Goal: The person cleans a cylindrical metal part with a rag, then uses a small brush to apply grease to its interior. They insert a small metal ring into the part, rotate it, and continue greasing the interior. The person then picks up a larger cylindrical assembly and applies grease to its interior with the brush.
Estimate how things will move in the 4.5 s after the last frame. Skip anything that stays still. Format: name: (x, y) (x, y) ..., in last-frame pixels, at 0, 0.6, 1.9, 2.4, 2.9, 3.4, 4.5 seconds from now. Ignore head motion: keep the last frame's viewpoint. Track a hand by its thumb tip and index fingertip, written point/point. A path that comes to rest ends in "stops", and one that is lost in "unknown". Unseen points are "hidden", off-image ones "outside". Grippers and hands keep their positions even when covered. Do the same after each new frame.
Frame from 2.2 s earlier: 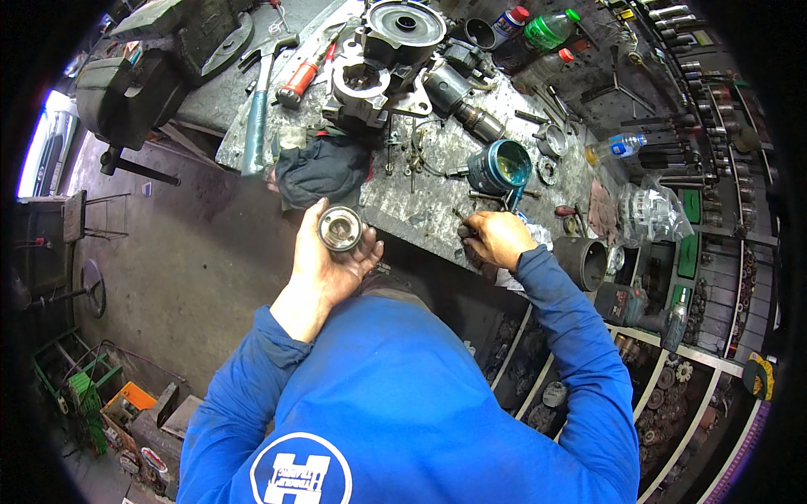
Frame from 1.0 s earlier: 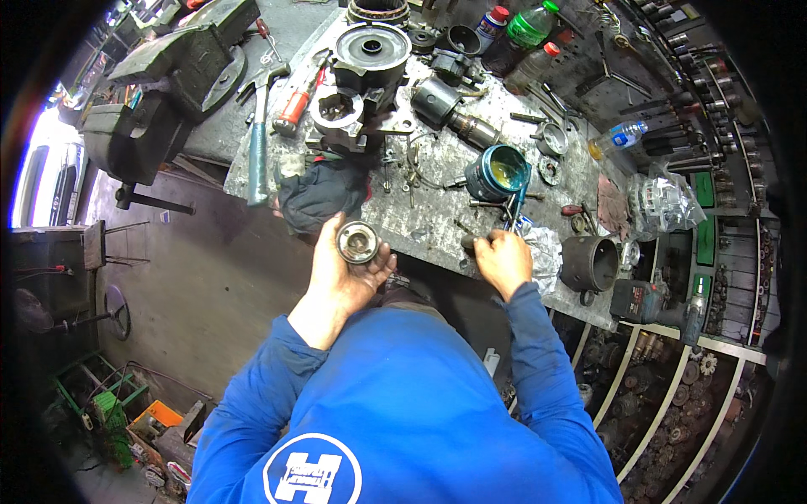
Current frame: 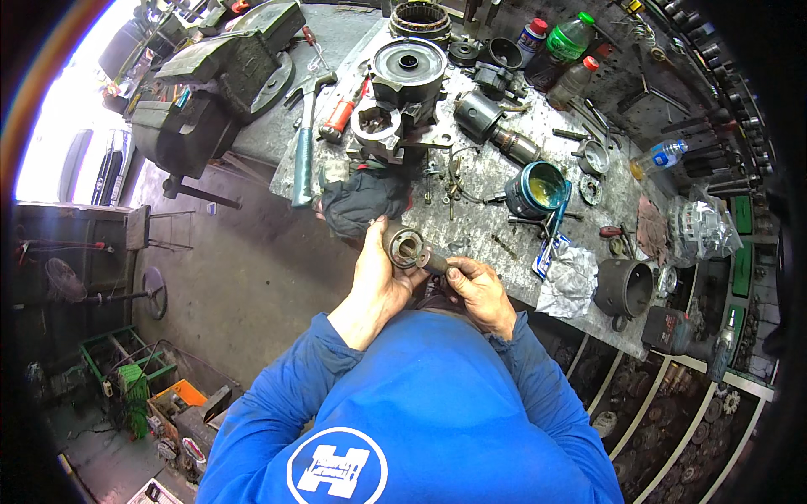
cylindrical metal solenoid body: (405, 247) (399, 240) (399, 243) (392, 244) (393, 241) (403, 245) (429, 226)
steel solenoid plunger: (436, 263) (431, 260) (427, 253) (422, 253) (418, 251) (414, 249) hidden
left hand: (378, 218)/(402, 229) (376, 214)/(390, 224) (376, 219)/(400, 228) (371, 220)/(395, 229) (372, 218)/(391, 224) (386, 219)/(406, 232) (421, 223)/(422, 203)
right hand: (447, 270)/(436, 269) (440, 268)/(434, 271) (446, 264)/(446, 271) (439, 260)/(442, 270) (435, 258)/(439, 265) (423, 269)/(429, 260) (443, 235)/(444, 230)

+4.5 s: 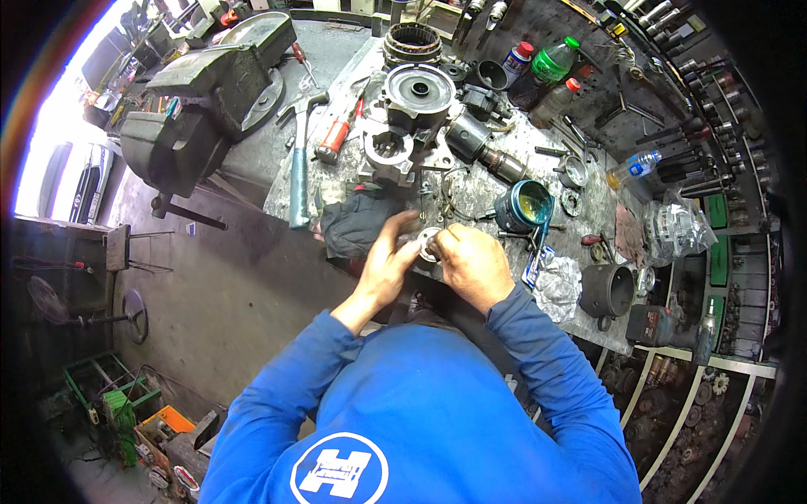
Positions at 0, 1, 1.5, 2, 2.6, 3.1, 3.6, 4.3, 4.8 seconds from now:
cylindrical metal solenoid body: (427, 244) (423, 238) (420, 239) (414, 237) (430, 271) (443, 277) (422, 256) (414, 204) (329, 203)
steel solenoid plunger: hidden hidden hidden hidden (431, 250) (451, 254) hidden hidden (368, 240)
crumpled white rag: (557, 286) (557, 286) (557, 286) (557, 286) (561, 276) (569, 270) stops
left hand: (421, 242)/(418, 222) (421, 227)/(424, 221) (414, 231)/(413, 225) (433, 261)/(414, 218) (448, 292)/(429, 256) (463, 311)/(442, 255) (385, 290)/(430, 234) (380, 201)/(382, 131) (304, 175)/(313, 149)
right hand: (442, 252)/(443, 248) (414, 252)/(434, 219) (410, 245)/(422, 224) (446, 275)/(476, 233) (552, 293)/(555, 279) (556, 276)/(571, 261) (431, 291)/(434, 225) (400, 249)/(445, 190) (548, 230)/(538, 211)

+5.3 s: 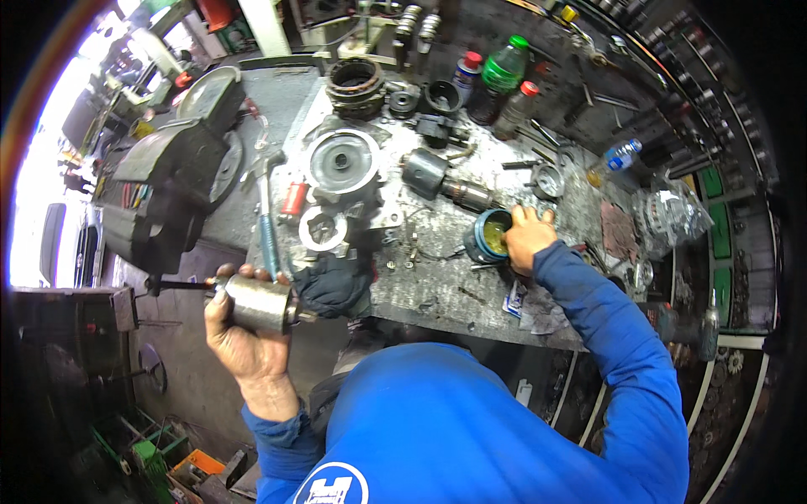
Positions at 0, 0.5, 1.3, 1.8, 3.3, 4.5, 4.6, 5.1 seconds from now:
cylindrical metal solenoid body: (256, 305) (233, 288) (233, 265) (268, 218) (296, 226) (315, 219) (314, 218) (294, 216)
steel solenoid plunger: (301, 314) (279, 302) (284, 277) hidden hidden hidden hidden hidden
crumpled white rag: (542, 312) (542, 312) (542, 312) (542, 312) (543, 297) (545, 297) stops
left hand: (218, 297)/(223, 268) (194, 282)/(204, 248) (208, 265)/(202, 222) (274, 197)/(244, 178) (303, 210)/(268, 186) (359, 214)/(286, 184) (357, 219)/(297, 185) (289, 219)/(288, 177)
right hand: (515, 250)/(509, 242) (362, 339)/(328, 285) (342, 329)/(310, 291) (499, 281)/(505, 255) (558, 303)/(563, 291) (556, 290)/(565, 284) (545, 258)/(550, 248) (320, 145)/(320, 126)

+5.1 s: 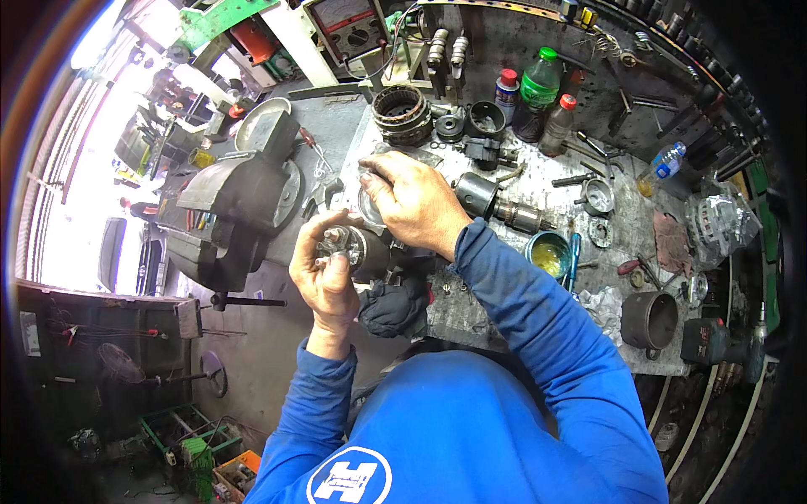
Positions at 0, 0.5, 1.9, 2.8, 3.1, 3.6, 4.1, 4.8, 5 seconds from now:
cylindrical metal solenoid body: (345, 249) (353, 247) (379, 241) (350, 243) (341, 248) (338, 251) (276, 252) (293, 266) (296, 262)
steel solenoid plunger: hidden hidden hidden hidden hidden hidden (326, 267) (311, 275) (308, 269)
left hand: (340, 254)/(339, 213) (346, 237)/(348, 218) (415, 256)/(356, 212) (386, 245)/(338, 221) (385, 239)/(339, 226) (377, 241)/(337, 230) (243, 232)/(264, 223) (256, 241)/(290, 243) (261, 237)/(294, 239)
right hand: (367, 181)/(366, 163) (369, 179)/(364, 153) (397, 177)/(387, 149) (378, 177)/(373, 150) (376, 181)/(368, 153) (375, 183)/(367, 157) (381, 180)/(371, 155) stops

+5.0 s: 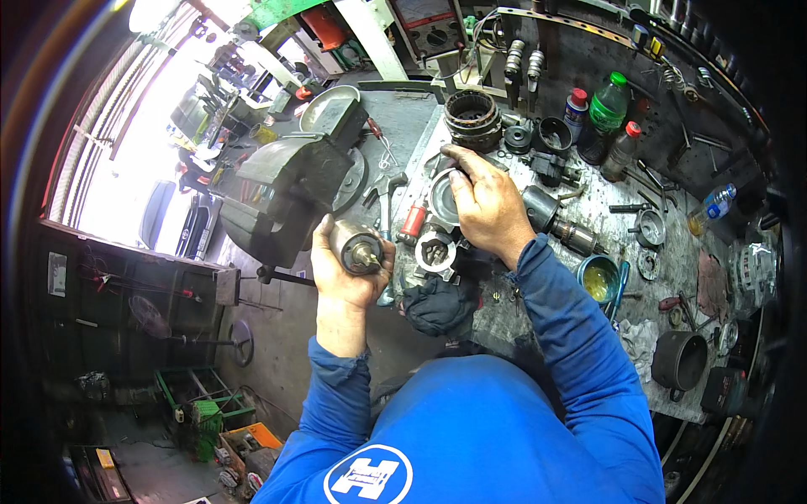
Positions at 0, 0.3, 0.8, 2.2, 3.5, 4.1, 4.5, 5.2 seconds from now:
cylindrical metal solenoid body: (356, 247) (359, 245) (364, 241) (394, 239) (426, 247) (420, 244) (405, 244) (408, 238)
crumpled white rag: (638, 345) (638, 345) (638, 345) (638, 345) (638, 345) (638, 345) (636, 342) (657, 348)
left hand: (324, 217)/(357, 224) (330, 221)/(366, 226) (329, 214)/(365, 221) (391, 219)/(376, 209) (462, 250)/(423, 220) (453, 248)/(412, 219) (444, 246)/(403, 222) (449, 238)/(415, 223)
right hand: (456, 176)/(448, 154) (455, 177)/(447, 153) (453, 176)/(447, 153) (452, 177)/(445, 153) (461, 181)/(451, 153) (625, 311)/(636, 292) (626, 355)/(630, 347) (479, 257)/(491, 186)

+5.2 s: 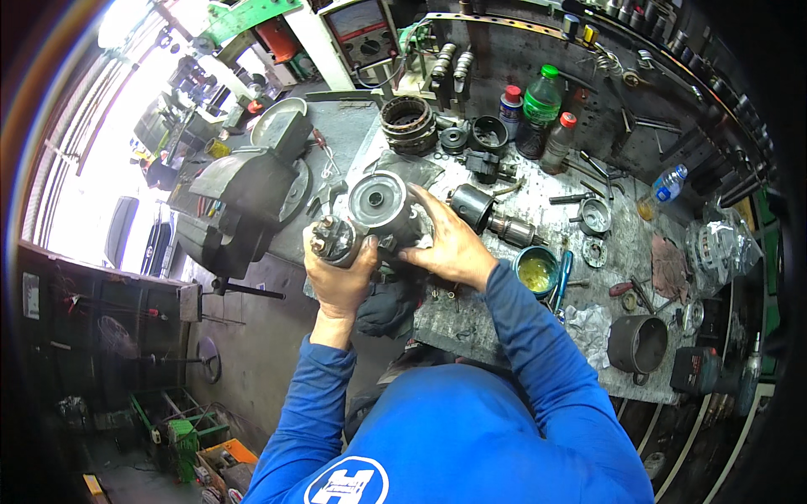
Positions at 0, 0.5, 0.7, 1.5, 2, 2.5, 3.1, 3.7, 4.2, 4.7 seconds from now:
cylindrical metal solenoid body: (335, 242) (347, 240) (348, 241) (357, 246) (362, 250) (357, 249) (365, 249) (344, 247) stops
small metal screw: hidden hidden hidden hidden hidden hidden hidden hidden (458, 285) (424, 284)
left hand: (374, 240)/(342, 228) (387, 239)/(340, 229) (384, 237)/(340, 231) (392, 243)/(339, 223) (395, 245)/(335, 222) (394, 245)/(335, 222) (397, 245)/(342, 226) (389, 242)/(329, 229) (388, 242)/(327, 230) (371, 251)/(306, 226)
right hand: (407, 256)/(417, 187) (397, 243)/(377, 192) (398, 242)/(377, 191) (568, 284)/(577, 261) (591, 337)/(598, 328) (590, 323)/(603, 314) (507, 323)/(510, 307) (502, 329)/(506, 316) (470, 309)/(461, 296) (433, 277)/(430, 272)

